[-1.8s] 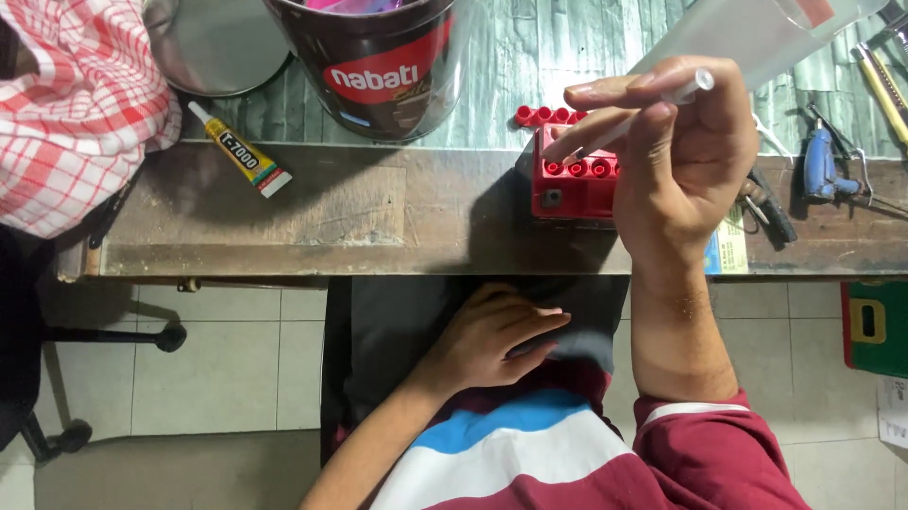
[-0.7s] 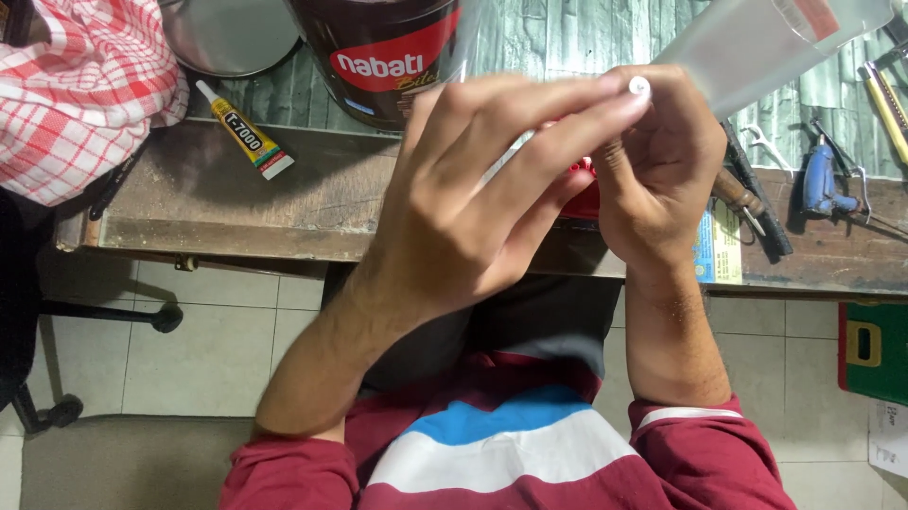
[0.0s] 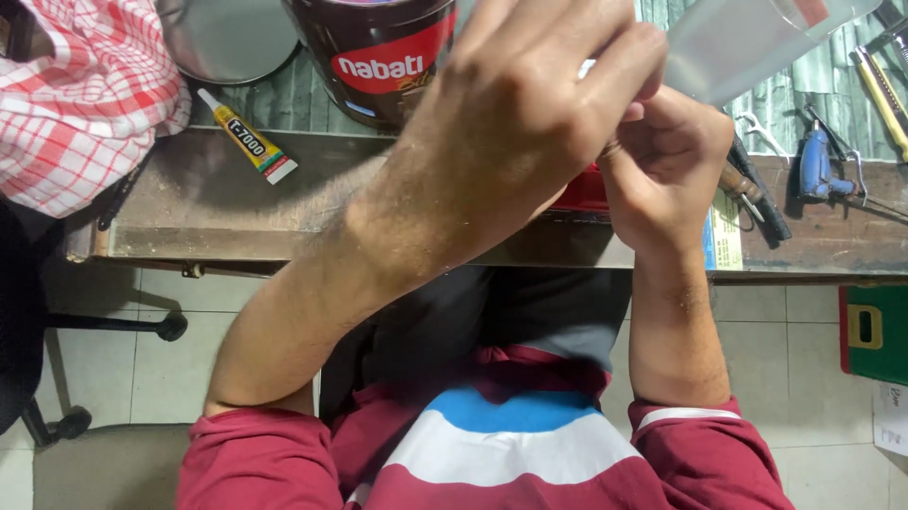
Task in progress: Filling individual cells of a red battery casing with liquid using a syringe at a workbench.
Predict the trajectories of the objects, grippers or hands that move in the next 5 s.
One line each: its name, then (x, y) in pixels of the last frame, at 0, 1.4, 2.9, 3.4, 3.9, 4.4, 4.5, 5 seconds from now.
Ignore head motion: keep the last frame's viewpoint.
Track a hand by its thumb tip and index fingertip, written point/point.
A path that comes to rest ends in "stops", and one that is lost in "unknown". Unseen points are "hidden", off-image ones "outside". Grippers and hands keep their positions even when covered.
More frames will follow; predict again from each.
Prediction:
thin clear plastic syringe: hidden hidden hidden (660, 63) (638, 69) (675, 56) (661, 57) (678, 59)
left hand: (596, 49)/(604, 89) outside/(602, 51) outside outside (660, 0)/(646, 2) outside/(661, 14) outside/(637, 19) outside/(666, 8)
right hand: (596, 106)/(599, 147) (603, 119)/(612, 153) (638, 127)/(628, 27) (633, 125)/(634, 32) (623, 121)/(620, 74) (621, 123)/(629, 109) (625, 120)/(620, 95) (622, 130)/(627, 123)

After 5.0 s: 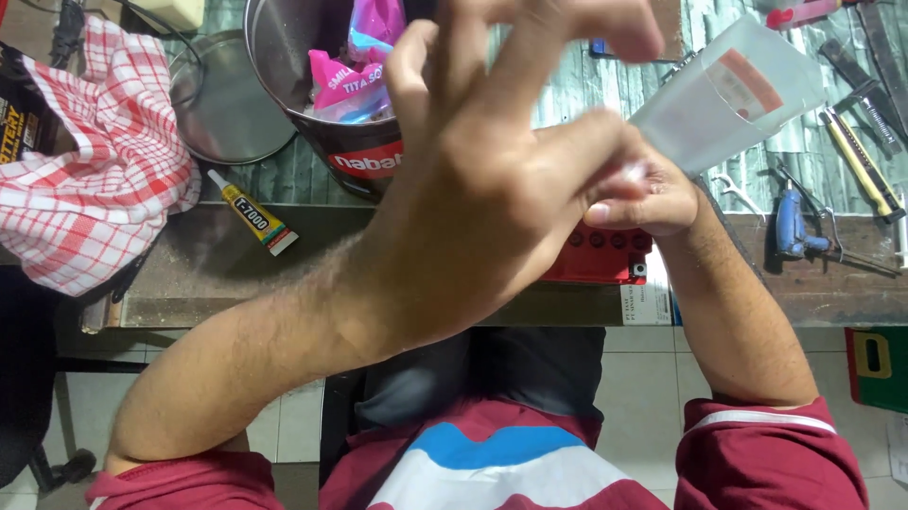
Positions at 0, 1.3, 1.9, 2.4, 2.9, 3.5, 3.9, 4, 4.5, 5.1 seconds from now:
thin clear plastic syringe: (630, 174) (626, 169) (628, 158) (596, 187) (602, 183) hidden outside outside (193, 2) outside
left hand: (605, 139)/(602, 165) (603, 118)/(585, 152) (618, 118)/(625, 118) (610, 176)/(620, 134) (607, 192)/(626, 162) unknown
right hand: (593, 217)/(597, 210) (588, 217)/(575, 204) (583, 215)/(550, 194) (585, 211)/(561, 209) (587, 209)/(580, 213) (698, 93)/(616, 109) (670, 114)/(599, 136) (655, 123)/(592, 145) (633, 138)/(583, 157) (624, 144)/(580, 172)

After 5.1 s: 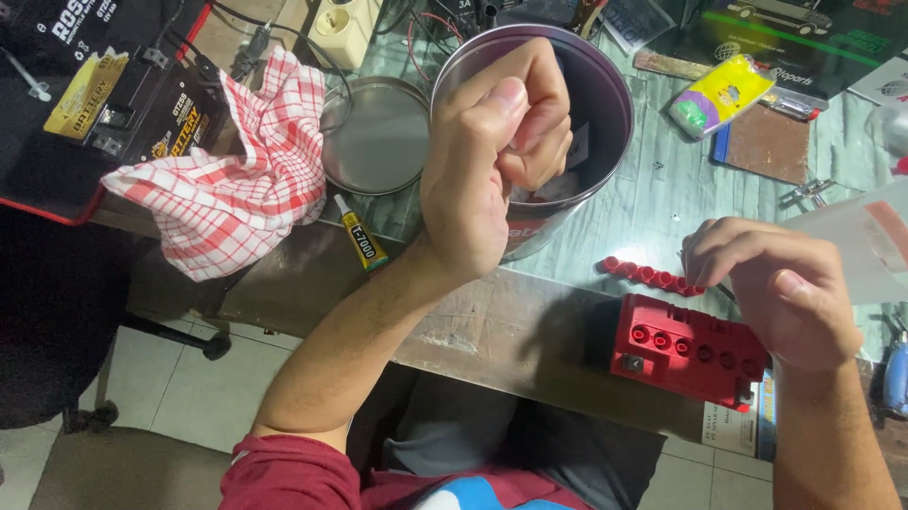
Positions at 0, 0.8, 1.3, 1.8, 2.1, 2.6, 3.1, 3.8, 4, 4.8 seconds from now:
thin clear plastic syringe: (514, 118) (538, 104) (525, 100) (513, 96) (509, 94) hidden hidden (488, 101) hidden hidden
left hand: (521, 93)/(525, 149) (520, 109)/(562, 161) (492, 125)/(511, 137) (499, 102)/(556, 144) (502, 112)/(554, 130) (486, 134)/(515, 155) (491, 103)/(559, 118) (481, 109)/(527, 137) (484, 101)/(547, 123) (473, 103)/(534, 128)
right hand: (773, 280)/(707, 289) (756, 278)/(701, 294) (751, 277)/(697, 292) (750, 279)/(698, 292) (749, 278)/(696, 291) (748, 278)/(697, 291) (746, 282)/(695, 294) stops

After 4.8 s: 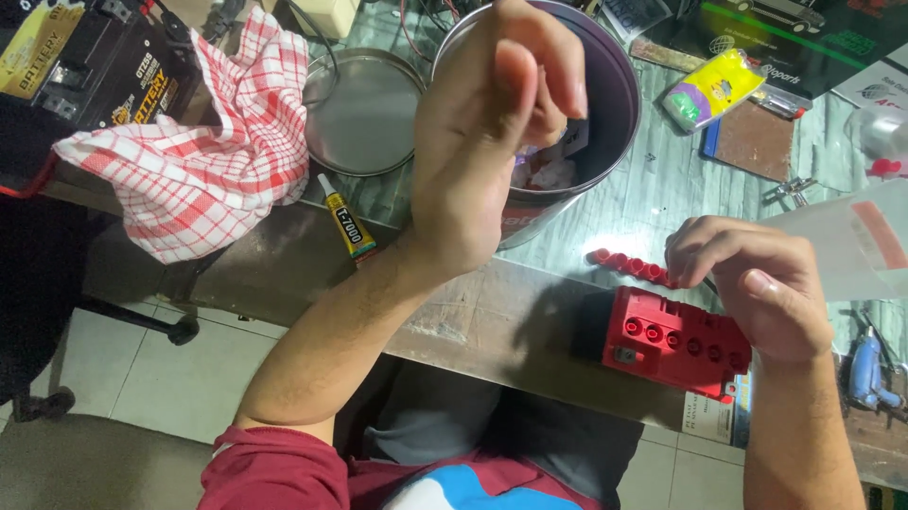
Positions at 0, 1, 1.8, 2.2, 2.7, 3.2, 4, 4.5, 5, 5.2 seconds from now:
thin clear plastic syringe: hidden (513, 70) (516, 66) (518, 94) (513, 95) (508, 96) (510, 102) (511, 106) hidden hidden
left hand: (515, 71)/(565, 108) (483, 82)/(599, 87) (503, 85)/(592, 83) (498, 100)/(579, 116) (503, 79)/(584, 110) (485, 102)/(557, 110) (527, 83)/(572, 112) (493, 118)/(569, 104) (551, 156)/(583, 168) (692, 288)/(708, 315)
right hand: (741, 278)/(689, 289) (742, 276)/(688, 288) (738, 277)/(685, 289) (735, 277)/(682, 289) (734, 274)/(682, 290) (734, 276)/(681, 292) (729, 275)/(678, 289) (726, 277)/(677, 290) (727, 282)/(694, 277) (721, 347)/(709, 315)

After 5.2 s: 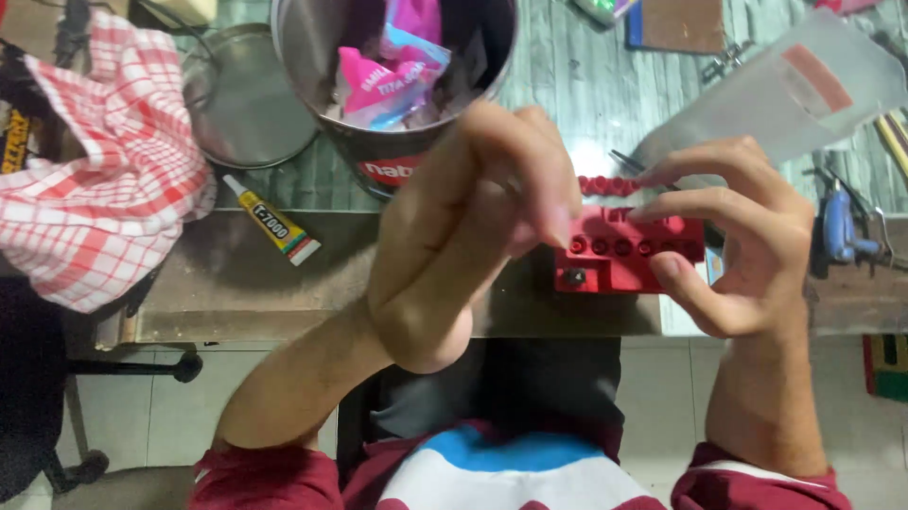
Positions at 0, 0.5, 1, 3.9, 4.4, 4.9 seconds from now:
left hand: (498, 192)/(554, 217) (662, 244)/(699, 254) (689, 241)/(721, 252) (658, 240)/(658, 229) (640, 235)/(645, 231) (635, 241)/(647, 233)
right hand: (654, 246)/(640, 215) (711, 319)/(714, 274) (720, 324)/(715, 284) unknown

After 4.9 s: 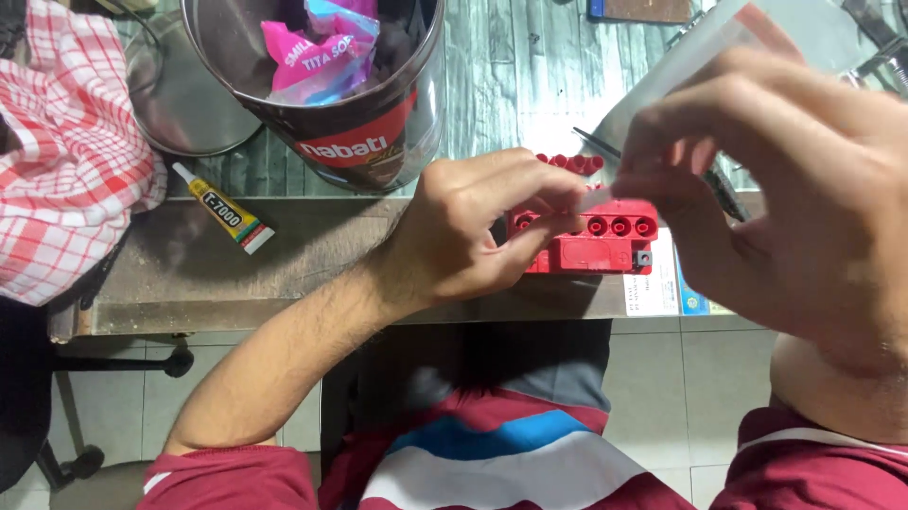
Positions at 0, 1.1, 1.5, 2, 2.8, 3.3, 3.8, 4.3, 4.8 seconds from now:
thin clear plastic syringe: (599, 197) (613, 192) (631, 182) (629, 193) (635, 187) (727, 197) outside outside outside
left hand: (574, 213)/(580, 202) (570, 217)/(573, 209) (566, 214)/(573, 208) (573, 218)/(572, 210) (572, 215)/(576, 208) (574, 289)/(559, 194) (585, 431)/(598, 421) (616, 375)/(609, 372) (603, 383)/(604, 374)
right hand: (632, 140)/(642, 167) (671, 138)/(678, 150) (684, 125)/(682, 143) (672, 157)/(677, 175) (669, 163)/(666, 141) (677, 219)/(637, 205) unknown

